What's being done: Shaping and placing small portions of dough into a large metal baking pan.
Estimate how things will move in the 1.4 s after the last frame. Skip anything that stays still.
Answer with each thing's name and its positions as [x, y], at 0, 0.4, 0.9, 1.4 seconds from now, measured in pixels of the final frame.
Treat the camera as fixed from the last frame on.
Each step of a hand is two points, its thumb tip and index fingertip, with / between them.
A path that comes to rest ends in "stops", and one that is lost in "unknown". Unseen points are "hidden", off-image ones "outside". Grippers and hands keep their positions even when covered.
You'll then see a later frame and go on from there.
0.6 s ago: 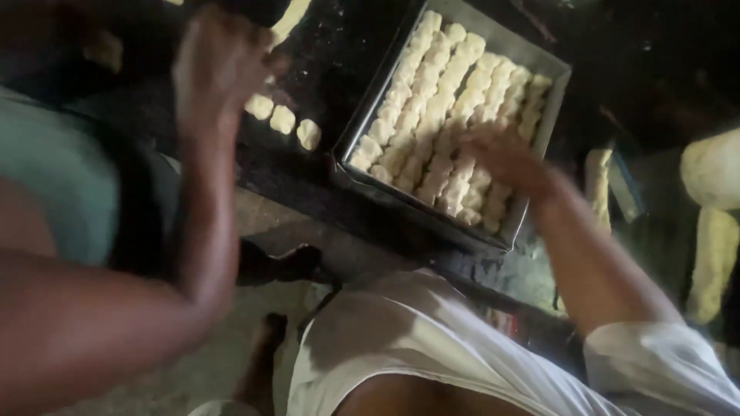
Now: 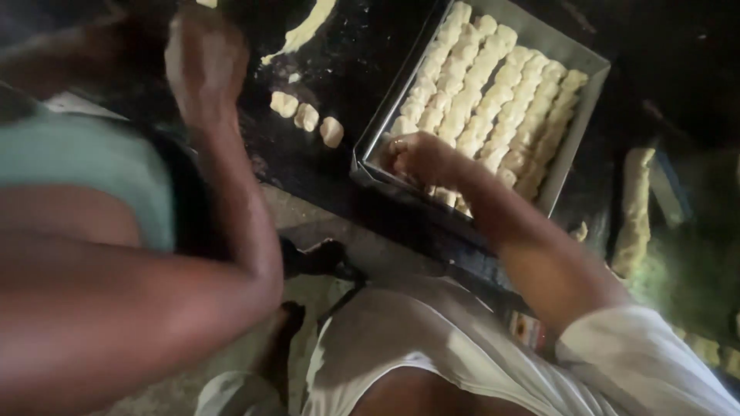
large metal baking pan filled with dough pieces: [484, 112] [484, 112] [506, 106] [564, 111]
left hand: [210, 76]/[202, 54] [190, 90]/[214, 64] [442, 168]/[430, 160] [424, 55]/[434, 26]
right hand: [397, 155]/[390, 160] [421, 136]/[414, 132] [565, 148]/[584, 152] [545, 147]/[545, 150]

